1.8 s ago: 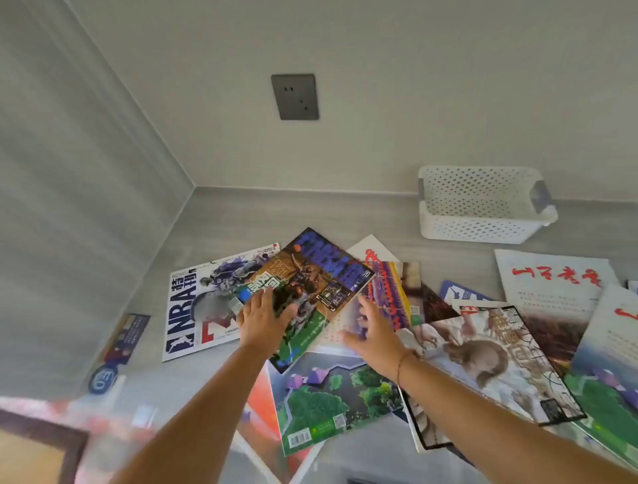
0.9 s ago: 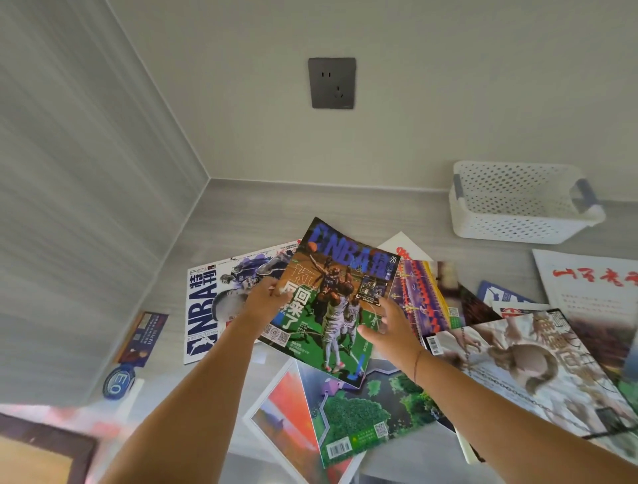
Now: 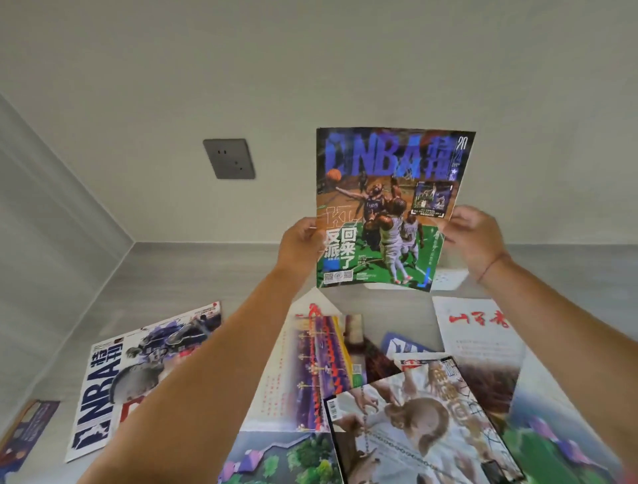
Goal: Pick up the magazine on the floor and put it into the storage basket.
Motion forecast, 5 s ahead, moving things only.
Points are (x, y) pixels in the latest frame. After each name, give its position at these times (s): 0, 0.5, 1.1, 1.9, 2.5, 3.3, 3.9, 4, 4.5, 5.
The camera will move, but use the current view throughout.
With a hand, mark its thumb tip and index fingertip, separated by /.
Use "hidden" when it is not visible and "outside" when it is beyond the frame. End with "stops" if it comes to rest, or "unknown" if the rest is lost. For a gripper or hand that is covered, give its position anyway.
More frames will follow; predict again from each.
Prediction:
NBA magazine with orange and green court cover: (388, 207) (446, 172) (435, 186) (440, 187) (440, 187) (440, 187) (440, 187) (440, 187) hidden hidden
white magazine with red title and purple night lights cover: (302, 371) (302, 371) (302, 371) (302, 371) (300, 357) (304, 318) (369, 223) (390, 212) (429, 184) (417, 200)
left hand: (322, 235)/(329, 228) (377, 201)/(382, 196) (373, 202)/(375, 201) (339, 246)/(332, 248) (253, 391)/(224, 412) (290, 349)/(280, 331) (314, 254)/(314, 249) (332, 249)/(332, 246) (385, 195)/(388, 190) (381, 200)/(376, 199)
right hand: (433, 223)/(435, 221) (477, 189)/(479, 185) (465, 197)/(468, 199) (436, 236)/(440, 238) (339, 360)/(354, 344) (330, 359)/(342, 340) (410, 233)/(404, 223) (430, 219)/(422, 209) (481, 190)/(474, 190) (470, 201)/(470, 200)

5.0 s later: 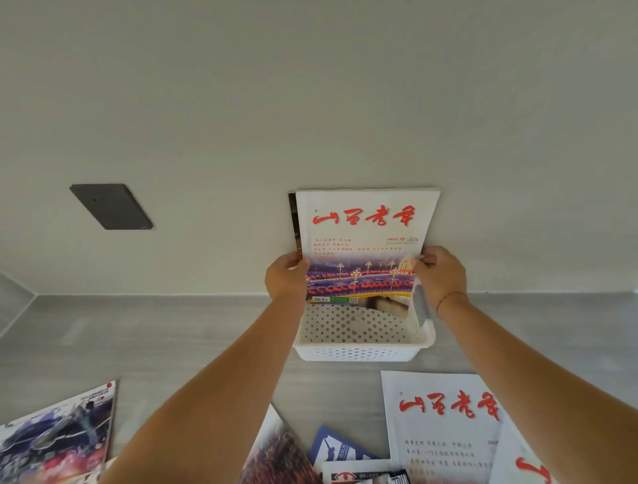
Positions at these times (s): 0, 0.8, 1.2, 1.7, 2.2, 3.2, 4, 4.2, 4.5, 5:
white NBA magazine with large number 3: (50, 447) (50, 447) (50, 447) (50, 447) (66, 460) (130, 365) (335, 230) (366, 242) (351, 242) (360, 251)
left hand: (307, 256)/(302, 252) (299, 259)/(308, 261) (285, 276)/(277, 271) outside/(56, 483) outside outside (222, 271)/(224, 256) (286, 266)/(292, 256) (296, 262)/(295, 257) (298, 262)/(305, 255)
right hand: (414, 256)/(415, 254) (404, 268)/(412, 250) (409, 275)/(422, 258) (209, 416)/(216, 380) outside (49, 427)/(121, 345) (364, 262)/(362, 259) (411, 259)/(408, 256) (401, 243)/(401, 240) (416, 259)/(422, 250)

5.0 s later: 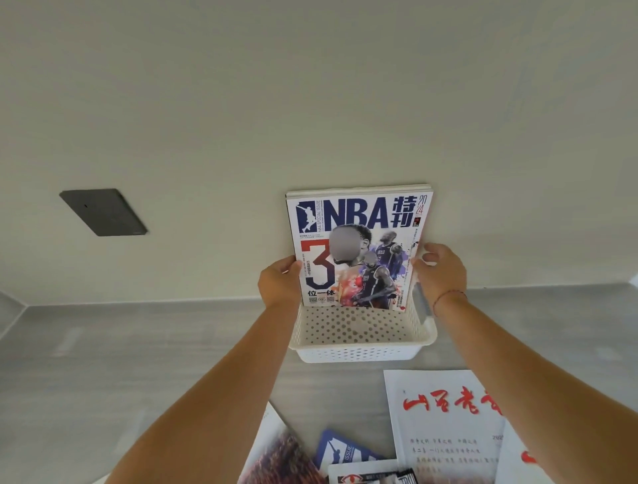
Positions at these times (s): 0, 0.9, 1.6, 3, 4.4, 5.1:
white NBA magazine with large number 3: (357, 250) (376, 237) (376, 237) (376, 237) hidden hidden
white magazine with red title and green lake cover: outside outside outside (368, 251) stops
left hand: (295, 263)/(302, 255) (189, 423)/(185, 414) outside (307, 276)/(305, 270) (283, 304)/(271, 296) outside
right hand: (414, 256)/(420, 247) (312, 391)/(321, 369) outside (410, 272)/(410, 270) (404, 305)/(420, 284) outside

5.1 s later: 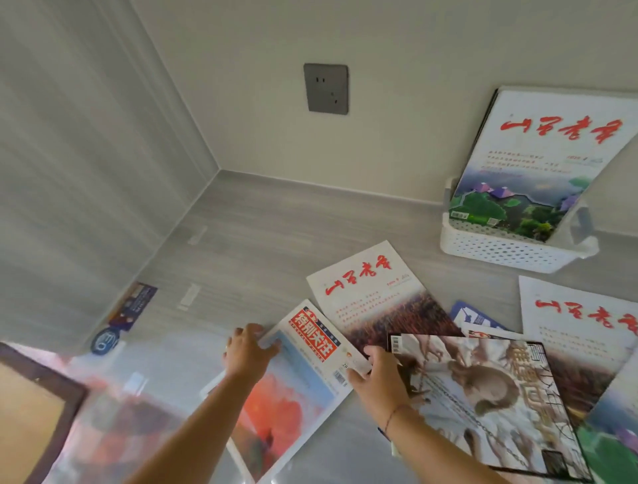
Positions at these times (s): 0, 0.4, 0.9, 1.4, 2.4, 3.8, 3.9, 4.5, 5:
small Special Focus magazine with red sunset cover: (285, 389) (276, 392) (329, 303) (533, 141) (534, 165) (554, 115) stops
black-bordered magazine with girl and hands cover: (478, 401) (478, 401) (478, 401) (478, 401) (478, 401) (455, 399) (453, 403) (534, 298) (535, 163)
left hand: (277, 346)/(262, 331) (273, 351)/(266, 342) (302, 281)/(306, 275) (443, 166)/(447, 163) (462, 176)/(465, 175) (456, 378)/(447, 328) (458, 377)/(449, 335) (504, 268)/(503, 261) (484, 165)/(484, 160)
right hand: (349, 367)/(364, 346) (341, 370)/(362, 345) (373, 315)/(367, 311) (568, 173)/(569, 165) (562, 195)/(560, 188) (526, 451)/(578, 447) (525, 457)/(575, 448) (599, 351)/(592, 347) (612, 166)/(614, 163)

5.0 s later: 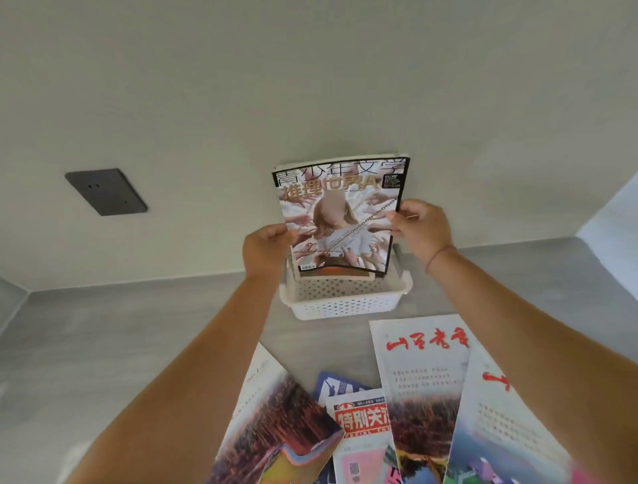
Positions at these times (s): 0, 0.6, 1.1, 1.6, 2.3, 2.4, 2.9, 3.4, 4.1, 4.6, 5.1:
black-bordered magazine with girl and hands cover: (341, 217) (334, 230) (336, 229) (343, 229) (343, 229) (343, 229) (343, 229) hidden hidden hidden hidden
white magazine with red title and autumn forest cover: (274, 424) (274, 424) (274, 424) (247, 430) (227, 433) (235, 415) (279, 283) (337, 221) (342, 225) (330, 221) (330, 221)
left hand: (296, 232)/(295, 227) (291, 240)/(298, 243) (288, 242)/(288, 245) (214, 407)/(197, 405) (209, 446)/(206, 422) (206, 438)/(208, 415) (220, 306)/(229, 294) (288, 234)/(291, 232) (295, 231)/(299, 230) (289, 277)/(272, 271) (411, 385)/(398, 370)
right hand: (388, 213)/(384, 213) (380, 226)/(375, 221) (381, 230)/(384, 221) (298, 381)/(311, 354) (279, 417)/(293, 378) (279, 404)/(292, 372) (346, 284)/(338, 269) (388, 225)/(383, 225) (390, 230)/(388, 228) (402, 267)/(409, 255) (512, 431)/(536, 417)

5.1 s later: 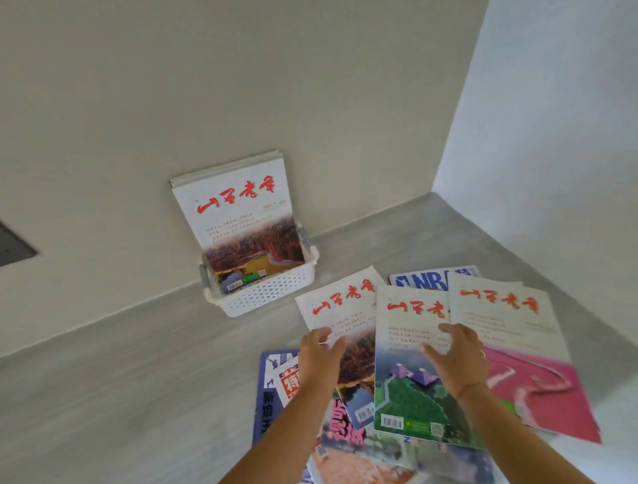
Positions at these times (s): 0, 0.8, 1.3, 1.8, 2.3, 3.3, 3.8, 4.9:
white magazine with orange title and pink lake cover: (516, 351) (530, 356) (530, 313) (328, 205) (257, 215) (258, 224) (252, 226) (252, 226)
white magazine with red title and green lake cover: (419, 361) (419, 361) (419, 361) (419, 361) (419, 361) (419, 361) (419, 361) (440, 349)
left hand: (343, 333)/(332, 328) (484, 338)/(481, 339) (474, 305)/(481, 294) (277, 226)/(279, 215) (217, 244)/(217, 235) (215, 243)/(211, 242) (337, 313)/(324, 308) (393, 333)/(392, 325)
right hand: (424, 343)/(438, 328) (551, 379)/(585, 370) (549, 336)/(556, 332) (374, 219)/(375, 224) (298, 211)/(297, 215) (305, 214)/(307, 206) (420, 299)/(431, 288) (494, 342)/(487, 343)

